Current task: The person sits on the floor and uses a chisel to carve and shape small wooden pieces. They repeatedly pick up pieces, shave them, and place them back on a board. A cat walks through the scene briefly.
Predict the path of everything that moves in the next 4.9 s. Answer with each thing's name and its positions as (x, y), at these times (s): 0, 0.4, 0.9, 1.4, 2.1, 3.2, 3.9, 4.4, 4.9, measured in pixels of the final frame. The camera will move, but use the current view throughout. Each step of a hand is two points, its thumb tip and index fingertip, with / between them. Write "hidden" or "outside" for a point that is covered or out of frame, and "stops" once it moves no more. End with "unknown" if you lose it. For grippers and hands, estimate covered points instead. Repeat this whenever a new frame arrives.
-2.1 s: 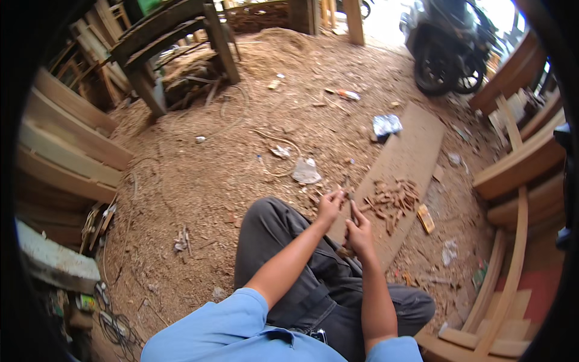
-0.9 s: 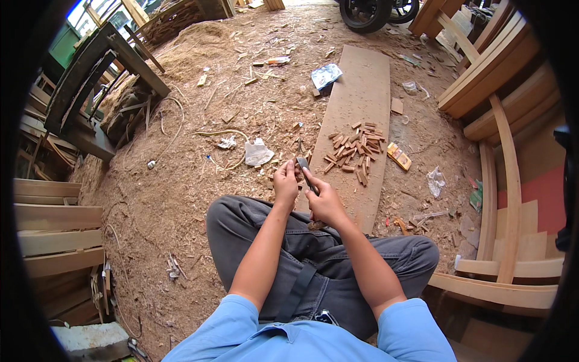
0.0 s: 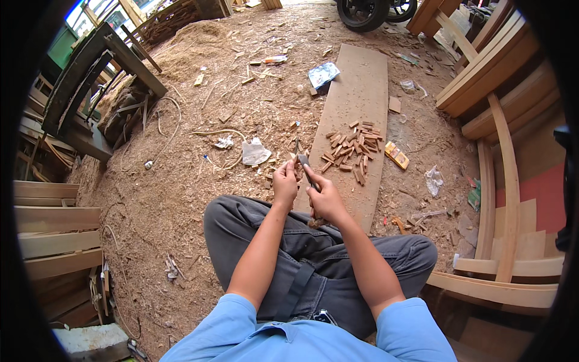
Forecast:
chisel with worn wooden handle: (310, 179) (328, 171) (309, 178) (314, 175) (322, 168) (362, 275) (367, 279) stops
small wooden peg: (293, 158) (313, 164) (293, 155) (293, 156) (284, 157) hidden hidden hidden hidden
left hand: (290, 161)/(300, 161) (305, 164)/(307, 162) (292, 160)/(294, 156) (292, 160)/(294, 157) (284, 158)/(285, 157) (367, 207)/(358, 209) (380, 214)/(372, 215) (375, 210)/(369, 211) (347, 182)/(343, 183)
right hand: (307, 189)/(306, 167) (321, 174)/(326, 154) (305, 187)/(303, 166) (309, 182)/(309, 161) (318, 175)/(322, 156) (350, 289)/(370, 262) (351, 293)/(373, 266) (352, 288)/(373, 261) (353, 289)/(374, 262)

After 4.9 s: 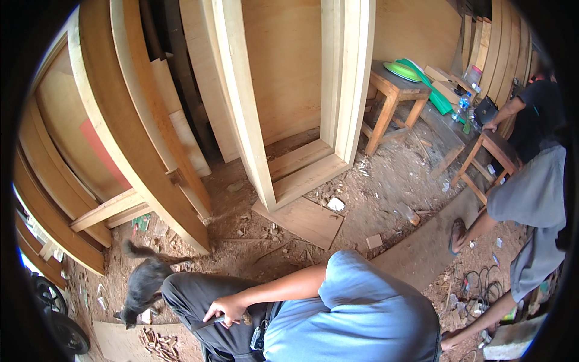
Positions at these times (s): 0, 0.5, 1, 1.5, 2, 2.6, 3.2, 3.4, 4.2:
chisel with worn wooden handle: (217, 320) (218, 321) (195, 347) (158, 350) outside stops
left hand: (178, 354)/(183, 354) outside outside outside outside outside outside outside outside
right hand: (231, 326)/(204, 321) (233, 326)/(204, 318) (210, 351)/(185, 345) (161, 357)/(145, 347) outside outside outside outside outside

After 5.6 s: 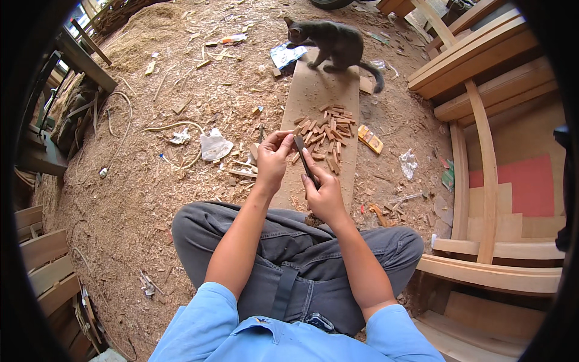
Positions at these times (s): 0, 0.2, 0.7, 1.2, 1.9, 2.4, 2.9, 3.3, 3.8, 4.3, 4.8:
chisel with worn wooden handle: (308, 170) (307, 167) (317, 160) (348, 162) (305, 169) (335, 171) (309, 171) (338, 154) (305, 168) (299, 167) (299, 169)
small wooden peg: (295, 131) (294, 130) (289, 131) (311, 151) (292, 134) (292, 136) (292, 138) (298, 142) (287, 141) stops
left hand: (290, 135)/(295, 133) (295, 136)/(298, 135) (284, 134)/(289, 134) (305, 148)/(308, 149) (288, 136)/(292, 135) (291, 137)/(294, 138) (291, 141)/(294, 141) (294, 144)/(296, 146) (286, 142)/(288, 143) stops
right hand: (304, 178)/(304, 152) (307, 168)/(312, 142) (312, 167)/(317, 141) (343, 150)/(354, 135) (302, 177)/(303, 152) (330, 163)/(339, 143) (303, 178)/(304, 153) (328, 157)/(338, 137) (298, 175)/(302, 151) (295, 179)/(296, 155) (294, 179)/(295, 157)

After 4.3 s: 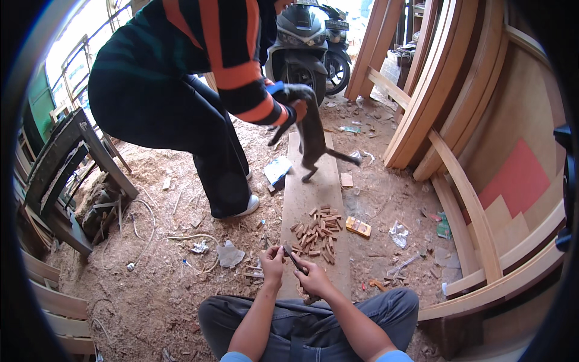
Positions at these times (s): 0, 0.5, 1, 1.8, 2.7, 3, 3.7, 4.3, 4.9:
chisel with worn wooden handle: (297, 263) (298, 265) (295, 264) (309, 261) (304, 262) (334, 256) (320, 257) (299, 262) (351, 248)
small wooden peg: (283, 245) (284, 247) (280, 244) (291, 247) (288, 243) (291, 240) (294, 245) (285, 239) (298, 241)
left hand: (281, 247)/(283, 248) (283, 248)/(286, 248) (280, 245)/(283, 246) (288, 247)/(291, 248) (288, 246)/(290, 247) (288, 243)/(291, 243) (290, 246)/(292, 247) (282, 241)/(285, 241) (293, 246)/(297, 245)
right hand: (295, 273)/(293, 254) (295, 274)/(294, 256) (293, 272)/(292, 255) (307, 255)/(310, 238) (305, 261)/(306, 245) (327, 249)/(332, 234) (319, 249)/(326, 235) (296, 267)/(294, 247) (346, 239)/(356, 227)

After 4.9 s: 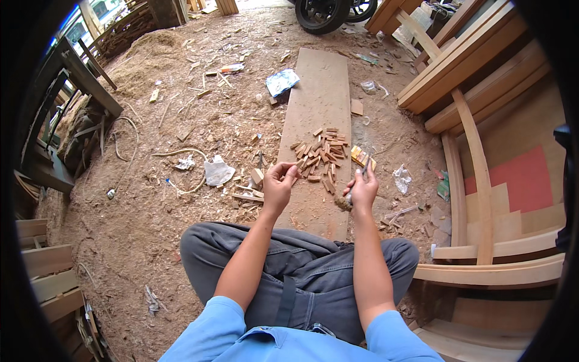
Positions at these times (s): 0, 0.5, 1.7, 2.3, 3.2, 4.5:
chisel with worn wooden handle: (357, 181) (330, 181) (342, 178) (343, 173) (342, 174) (309, 183)
small wooden peg: (299, 163) (290, 162) hidden hidden (301, 193) (301, 193)
left hand: (295, 168)/(298, 167) (283, 162)/(288, 162) (300, 177)/(300, 171) (308, 162)/(306, 157) (309, 173)/(307, 168) (289, 158)/(286, 153)
right hand: (355, 170)/(366, 160) (324, 175)/(334, 158) (339, 172)/(349, 160) (340, 168)/(350, 155) (338, 167)/(347, 155) (303, 192)/(304, 167)

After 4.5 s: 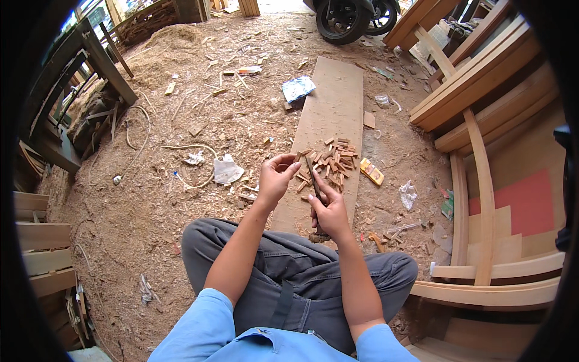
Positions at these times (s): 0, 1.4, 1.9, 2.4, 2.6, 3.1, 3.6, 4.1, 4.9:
chisel with worn wooden handle: (317, 190) (317, 190) (341, 192) (315, 190) (332, 192) (313, 189) (363, 186) (315, 189) (329, 181)
small wooden peg: (298, 157) (305, 158) (310, 159) (303, 160) (313, 170) (301, 159) (309, 165) (304, 157) (297, 144)
left hand: (299, 164)/(297, 159) (305, 163)/(306, 157) (310, 165)/(311, 160) (302, 165)/(303, 160) (310, 172)/(311, 167) (300, 163)/(301, 159) (306, 168)/(308, 165) (302, 162)/(302, 157) (292, 148)/(302, 142)
right hand: (310, 198)/(314, 173) (311, 198)/(315, 175) (339, 184)/(349, 166) (311, 196)/(314, 174) (332, 180)/(343, 163) (308, 196)/(310, 174) (356, 179)/(366, 167) (311, 195)/(313, 174) (323, 185)/(331, 162)

